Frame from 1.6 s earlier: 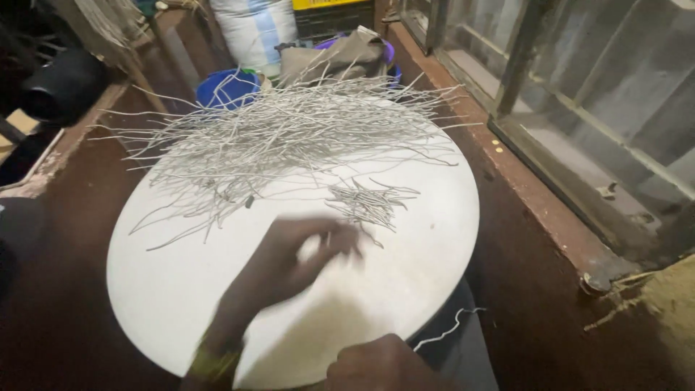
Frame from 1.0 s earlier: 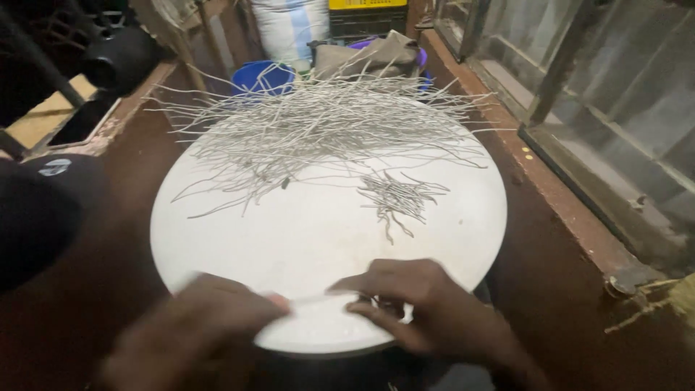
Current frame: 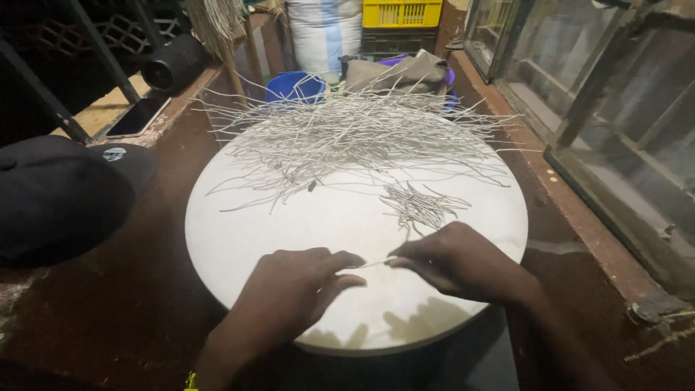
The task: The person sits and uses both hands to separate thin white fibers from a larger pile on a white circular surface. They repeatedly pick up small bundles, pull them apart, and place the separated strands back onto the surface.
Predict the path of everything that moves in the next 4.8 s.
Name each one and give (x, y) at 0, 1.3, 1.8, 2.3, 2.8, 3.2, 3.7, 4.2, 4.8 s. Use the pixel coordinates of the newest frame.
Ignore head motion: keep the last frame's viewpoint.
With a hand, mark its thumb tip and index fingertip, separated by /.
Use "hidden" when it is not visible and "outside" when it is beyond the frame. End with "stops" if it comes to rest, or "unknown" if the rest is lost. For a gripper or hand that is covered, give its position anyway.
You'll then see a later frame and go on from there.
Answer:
long white wire strand: (380, 263) (474, 269) (491, 266) (501, 286) (432, 275) (489, 261) (432, 248) (369, 227) (367, 208)
left hand: (359, 287)/(361, 264) (287, 317)/(338, 277) (313, 302)/(334, 288) (351, 304)/(338, 298) (350, 278)/(340, 281) (354, 328)/(354, 334) (355, 279)/(338, 281) (347, 223)/(355, 267) (355, 204)/(364, 241)
right hand: (396, 268)/(390, 264) (384, 294)/(350, 278) (384, 285)/(347, 296) (402, 294)/(353, 296) (387, 274)/(362, 266) (399, 310)/(381, 322) (389, 255)/(370, 261) (375, 229)/(365, 228) (402, 226)/(367, 198)

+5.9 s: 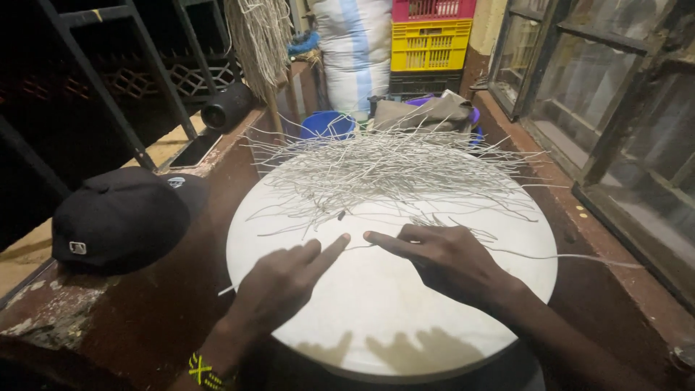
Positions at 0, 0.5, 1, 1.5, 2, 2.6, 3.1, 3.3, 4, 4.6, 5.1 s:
long white wire strand: (489, 250) (463, 272) (503, 254) (487, 266) (476, 240) (380, 195) (380, 196) (540, 255) (498, 262) (548, 247) (496, 261)
left hand: (312, 262)/(344, 236) (359, 351)/(376, 352) (372, 271)/(385, 297) (342, 332)/(344, 334) (371, 361)/(391, 378) (363, 217)/(383, 201) (364, 220)/(379, 201) (334, 263)/(365, 246) (354, 300)/(373, 294) (336, 284)/(366, 281) (354, 246)/(365, 237)
right hand: (419, 245)/(369, 236) (414, 304)/(389, 326) (417, 268)/(385, 263) (413, 308)/(395, 324) (442, 320)/(429, 352) (405, 238)/(393, 194) (413, 227)/(386, 201) (416, 254)/(384, 255) (397, 285)/(375, 283) (434, 264)/(383, 267) (398, 244)/(377, 237)

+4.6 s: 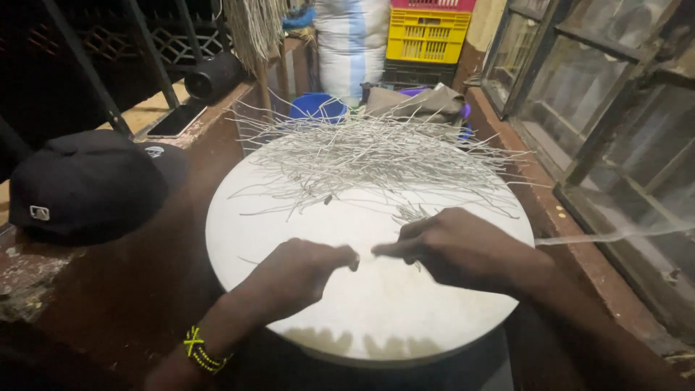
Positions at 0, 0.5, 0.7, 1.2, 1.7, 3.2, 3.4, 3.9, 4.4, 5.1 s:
long white wire strand: (536, 242) (487, 252) (385, 207) (511, 210) (515, 218) (410, 256) (415, 256) (406, 279) (394, 272) (442, 311)
left hand: (322, 267)/(353, 266) (345, 229)/(357, 221) (376, 230)/(388, 213) (417, 238)/(444, 245) (433, 217)/(450, 200) (369, 260)/(364, 264) (377, 270)/(375, 270) (395, 289)/(404, 286) (383, 280)/(399, 289) (343, 344)/(362, 346)
right hand: (423, 252)/(372, 253) (391, 230)/(370, 222) (405, 221)/(383, 205) (523, 225)/(512, 206) (531, 229)/(512, 236) (416, 262)/(399, 256) (419, 262)/(406, 255) (411, 282)/(402, 293) (403, 282)/(394, 287) (397, 334)/(375, 336)

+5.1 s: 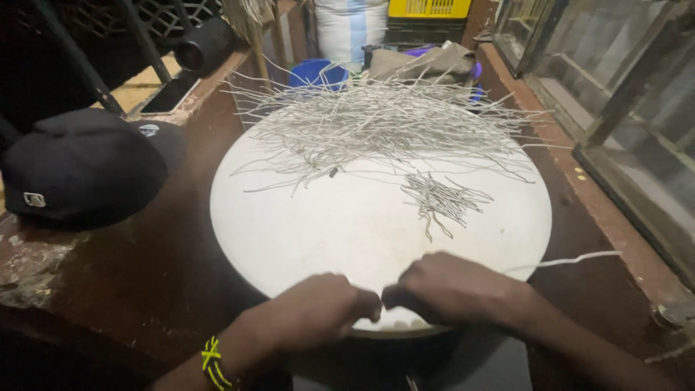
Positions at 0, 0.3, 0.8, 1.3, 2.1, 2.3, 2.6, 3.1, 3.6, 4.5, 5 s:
long white wire strand: (456, 285) (384, 239) (397, 274) (407, 256) (400, 229) (392, 221) (508, 251) (383, 237) (384, 222) (390, 312) (391, 181)
left hand: (356, 321)/(374, 322) (342, 257)/(352, 256) (354, 270)/(387, 279) (392, 248)/(403, 288) (388, 242)/(397, 253) (357, 238)/(379, 224) (340, 328)/(349, 318) (349, 246)/(369, 256) (367, 216)/(385, 248) (350, 317)/(354, 322) (375, 187)/(390, 203)
right hand: (410, 309)/(387, 311) (396, 253)/(369, 244) (425, 293)/(399, 273) (424, 274)/(411, 293) (403, 253)/(417, 278) (394, 244)/(433, 261) (405, 300)/(419, 302) (390, 254)/(379, 251) (389, 238)/(383, 245) (410, 311)/(400, 324) (397, 184)/(386, 179)

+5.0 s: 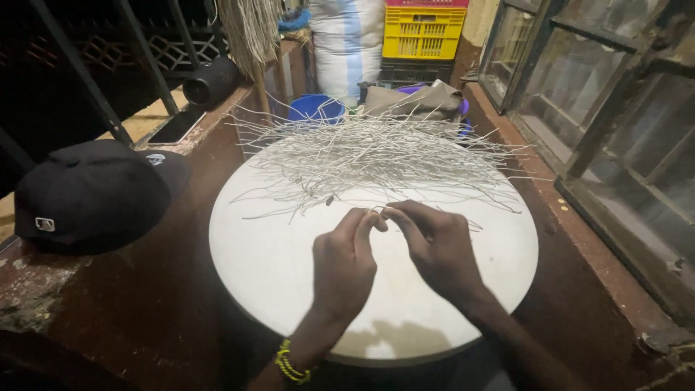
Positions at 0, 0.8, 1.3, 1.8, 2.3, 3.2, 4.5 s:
long white wire strand: (382, 207) (380, 297) (386, 264) (382, 305) (372, 273) (367, 226) (381, 353)
left hand: (368, 213)/(381, 228) (326, 306)/(352, 313) (342, 289)/(366, 275) (351, 310)/(360, 316) (353, 267)/(363, 300) (339, 236)/(351, 245) (356, 362)/(353, 385)
right hand: (389, 210)/(378, 205) (409, 293)/(385, 301) (411, 259)/(382, 260) (408, 306)/(375, 308) (379, 285)/(368, 290) (397, 233)/(371, 227) (412, 364)/(370, 364)

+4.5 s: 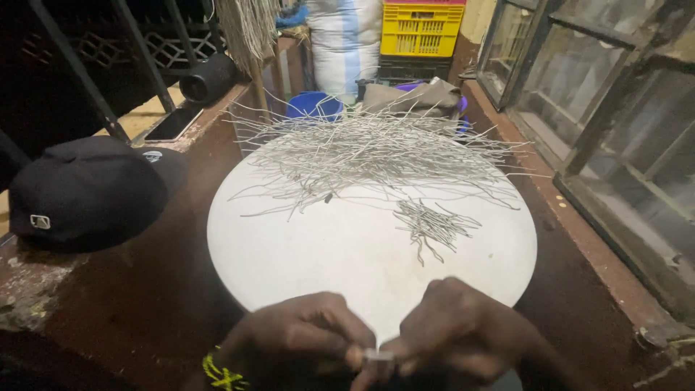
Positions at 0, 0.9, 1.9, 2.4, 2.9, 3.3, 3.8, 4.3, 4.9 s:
long white wire strand: (386, 355) (380, 323) (385, 271) (483, 300) (387, 248) (521, 257) (536, 291) (421, 291) (397, 265)
short white wire piece: hidden hidden hidden hidden hidden (397, 234) (444, 208) hidden hidden
left hand: (361, 364)/(357, 388) (344, 340)/(347, 356) (373, 269)/(382, 303) (333, 323)/(353, 326) (365, 237)/(378, 270) (388, 246)/(418, 229) (428, 218)/(450, 202) (398, 297)/(424, 285) (368, 266)/(356, 273)
right hand: (419, 366)/(375, 366) (415, 332)/(392, 342) (397, 281)/(391, 304) (406, 315)/(378, 318) (393, 256)/(379, 273) (522, 271)/(507, 286) (544, 297)/(521, 315) (415, 298)/(421, 320) (422, 273)/(420, 269)

